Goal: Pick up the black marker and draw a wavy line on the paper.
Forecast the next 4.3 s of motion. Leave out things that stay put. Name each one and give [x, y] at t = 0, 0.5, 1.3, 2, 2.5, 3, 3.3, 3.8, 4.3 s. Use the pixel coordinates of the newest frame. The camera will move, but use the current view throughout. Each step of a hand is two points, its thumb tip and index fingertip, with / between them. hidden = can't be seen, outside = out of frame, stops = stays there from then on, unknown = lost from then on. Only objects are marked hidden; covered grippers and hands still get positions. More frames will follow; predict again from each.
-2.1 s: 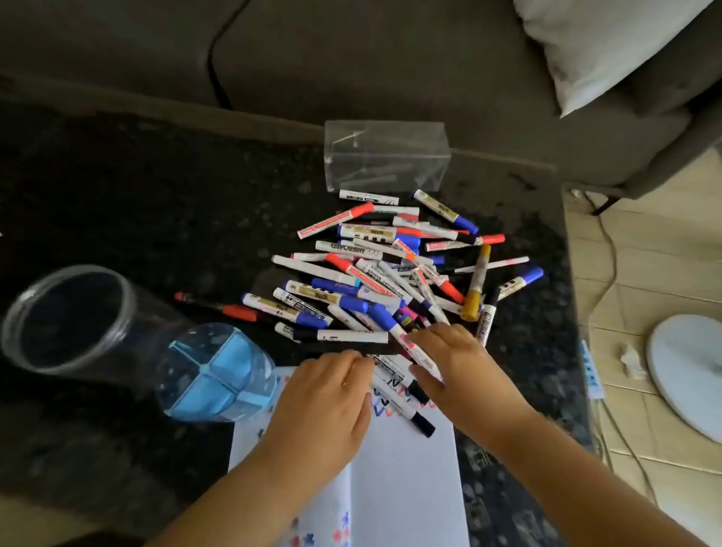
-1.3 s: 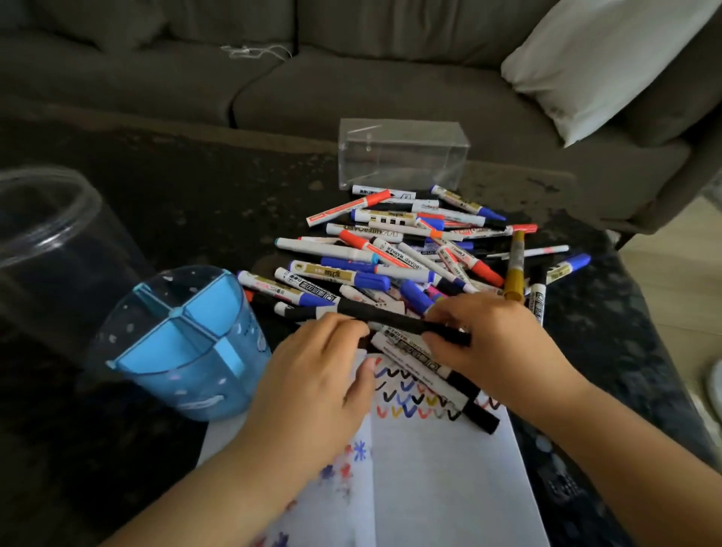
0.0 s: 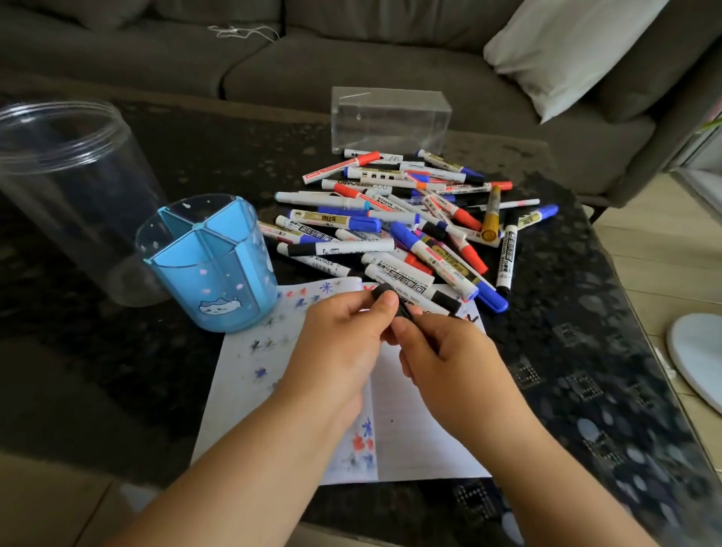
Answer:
all-black marker pen: [413, 327] [444, 382] [467, 302] [426, 333] [454, 307] [469, 307] [490, 311] [497, 316] [446, 291]
left hand: [395, 294]/[419, 307] [410, 288]/[442, 295] [360, 322]/[360, 319] [349, 326]/[351, 323] [349, 307]/[361, 296] [394, 327]/[413, 320] [422, 335]/[436, 345] [423, 335]/[449, 331] [381, 289]/[394, 265]
right hand: [395, 312]/[386, 342] [420, 304]/[401, 342] [436, 325]/[412, 306] [380, 325]/[390, 336] [408, 298]/[414, 302] [448, 281]/[465, 310] [475, 285]/[497, 319] [464, 285]/[491, 323] [543, 268]/[526, 271]

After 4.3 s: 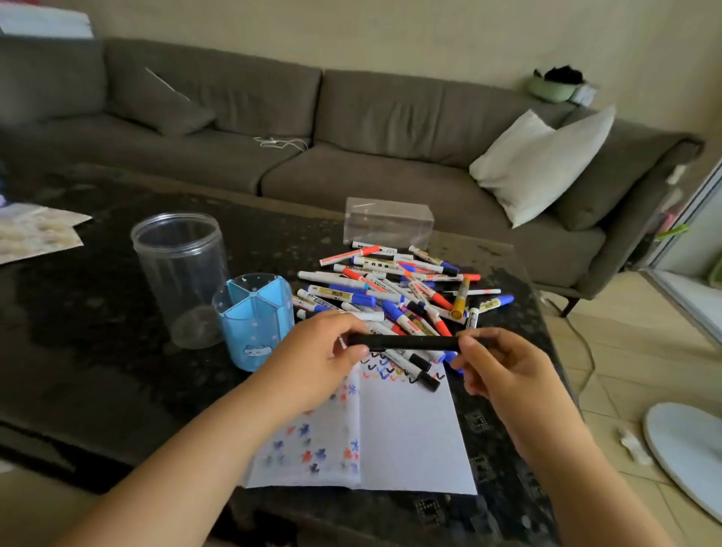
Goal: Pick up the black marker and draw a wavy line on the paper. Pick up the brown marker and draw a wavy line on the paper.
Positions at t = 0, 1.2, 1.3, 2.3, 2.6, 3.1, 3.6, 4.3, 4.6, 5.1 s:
slim white marker with black cap: [411, 369] [411, 369] [411, 369] [411, 369] [399, 362] [424, 386] [392, 407] [432, 385] [439, 369] [418, 369]
left hand: [368, 341]/[377, 327] outside outside [378, 370]/[381, 361] [381, 366]/[384, 360] [390, 346]/[405, 350] [376, 341]/[391, 352] [363, 350]/[365, 361] [358, 352]/[355, 365] [350, 362]/[347, 370]
right hand: [459, 332]/[451, 334] outside outside [419, 376]/[430, 362] [412, 373]/[422, 375] [421, 347]/[401, 355] [376, 357]/[357, 384] [411, 350]/[399, 342] [403, 348]/[387, 361] [376, 362]/[382, 377]

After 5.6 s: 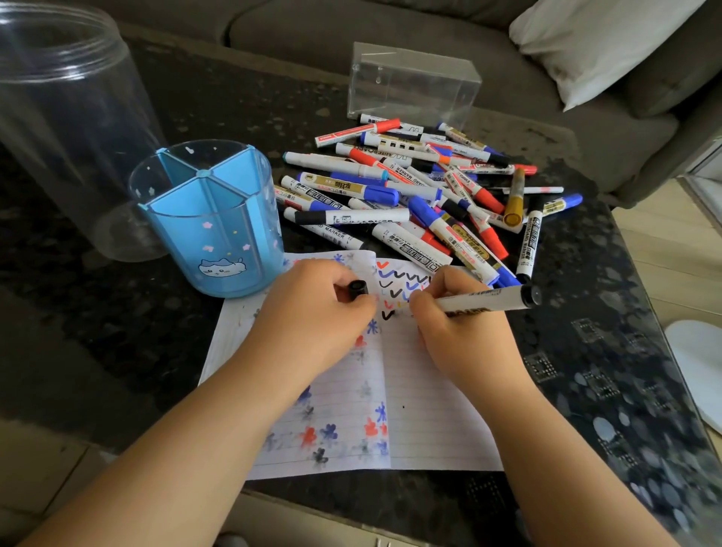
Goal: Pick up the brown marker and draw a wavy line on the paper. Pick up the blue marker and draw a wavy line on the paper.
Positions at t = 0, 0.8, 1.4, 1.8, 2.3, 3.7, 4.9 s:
slim white marker with black cap: [476, 301] [543, 285] [527, 280] [385, 259] [306, 237] [205, 201] [205, 201]
white and gold marker with blue cap: [453, 240] [453, 240] [453, 240] [453, 240] [453, 240] [439, 229] [444, 317]
left hand: [369, 292]/[368, 304] [414, 294]/[423, 276] [436, 301]/[455, 315] [355, 258]/[358, 259] [215, 215]/[201, 174] [377, 243]/[379, 236] [432, 291]/[466, 311]
right hand: [414, 295]/[427, 315] [493, 260]/[502, 294] [479, 253]/[507, 291] [455, 262]/[478, 231] [292, 239]/[298, 243] [442, 226]/[454, 216] [433, 310]/[429, 306]

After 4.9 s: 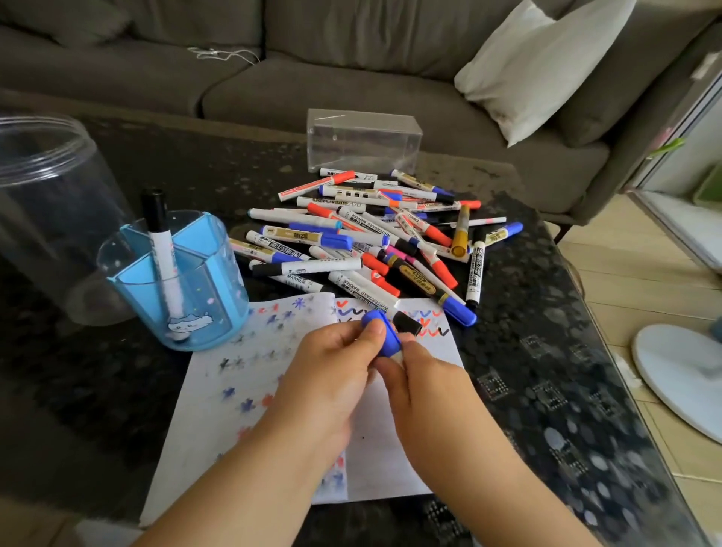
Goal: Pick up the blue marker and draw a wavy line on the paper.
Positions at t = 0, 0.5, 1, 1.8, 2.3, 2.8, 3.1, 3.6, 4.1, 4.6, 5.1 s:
white and gold marker with blue cap: [390, 347] [383, 338] [391, 346] [390, 420] [445, 344] [432, 331] [426, 340] [420, 337] [453, 325] [581, 413] [499, 456]
left hand: [380, 325]/[407, 340] [374, 313]/[404, 324] [370, 320]/[381, 344] [292, 270]/[318, 276] [319, 356]/[319, 346] [324, 352]/[315, 342] [316, 344]/[308, 339] [315, 343]/[307, 338] [302, 334]/[305, 316] [299, 468]/[324, 396] [337, 490]/[351, 540]
right hand: [378, 343]/[380, 338] [377, 342]/[375, 342] [415, 378]/[406, 343] [364, 412]/[382, 464] [415, 344]/[389, 321] [378, 315]/[368, 327] [376, 326]/[393, 346] [375, 333]/[388, 351] [397, 309]/[414, 335] [446, 394]/[486, 429] [532, 316]/[542, 417]

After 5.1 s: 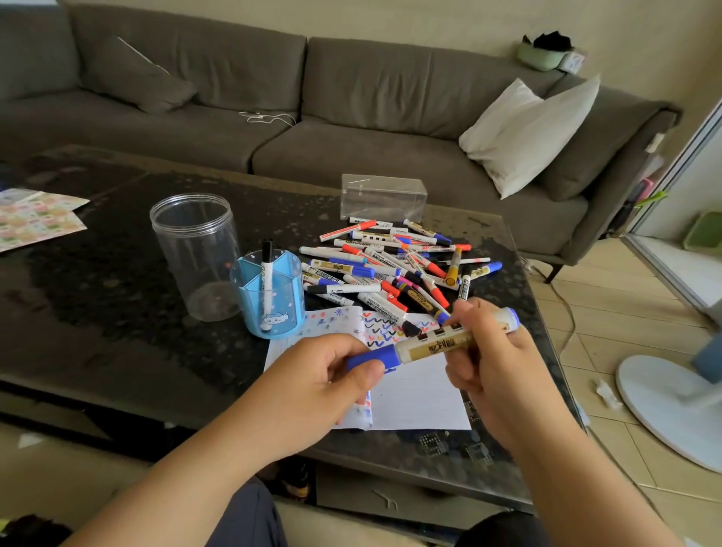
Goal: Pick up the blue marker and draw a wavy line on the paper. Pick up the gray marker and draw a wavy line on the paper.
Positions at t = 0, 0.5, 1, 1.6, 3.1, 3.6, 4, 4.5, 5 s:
white and gold marker with blue cap: [434, 343] [383, 331] [274, 298] [278, 271] [276, 289] stops
white barcode marker with black cap: [389, 311] [389, 311] [389, 311] [389, 311] [424, 376] [419, 388] [443, 346] [434, 334] [427, 337]
left hand: [379, 359]/[384, 375] [347, 338]/[346, 345] [264, 306]/[259, 290] [259, 307]/[262, 293] [408, 302]/[432, 315] [361, 291]/[368, 297] [355, 338]/[356, 335] [353, 331]/[350, 335] [355, 338]/[348, 332]
right hand: [453, 302]/[454, 337] [402, 301]/[400, 326] [266, 307]/[270, 293] [264, 273]/[277, 272] [411, 320]/[399, 355] [402, 352]/[387, 371] [417, 334]/[398, 325] [397, 326]/[395, 336] [393, 330]/[405, 343]

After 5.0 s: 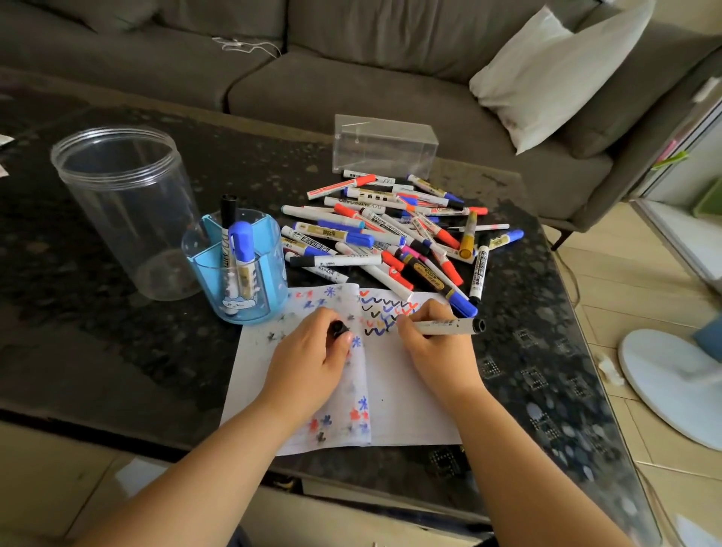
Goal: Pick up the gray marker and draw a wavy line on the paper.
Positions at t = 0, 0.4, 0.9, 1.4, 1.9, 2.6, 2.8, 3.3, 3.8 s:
white barcode marker with black cap: [442, 327] [444, 325] [459, 314] [512, 354] [620, 416] [2, 464] outside hidden hidden
left hand: [350, 327]/[342, 318] [347, 327]/[342, 322] [335, 324]/[341, 316] [380, 359]/[397, 348] [452, 416]/[481, 462] outside outside outside [146, 421]/[154, 395]
right hand: [398, 316]/[414, 334] [406, 319]/[422, 335] [418, 301]/[420, 313] [459, 314]/[478, 362] [502, 359]/[570, 422] [47, 417]/[47, 427] outside outside [302, 367]/[304, 351]

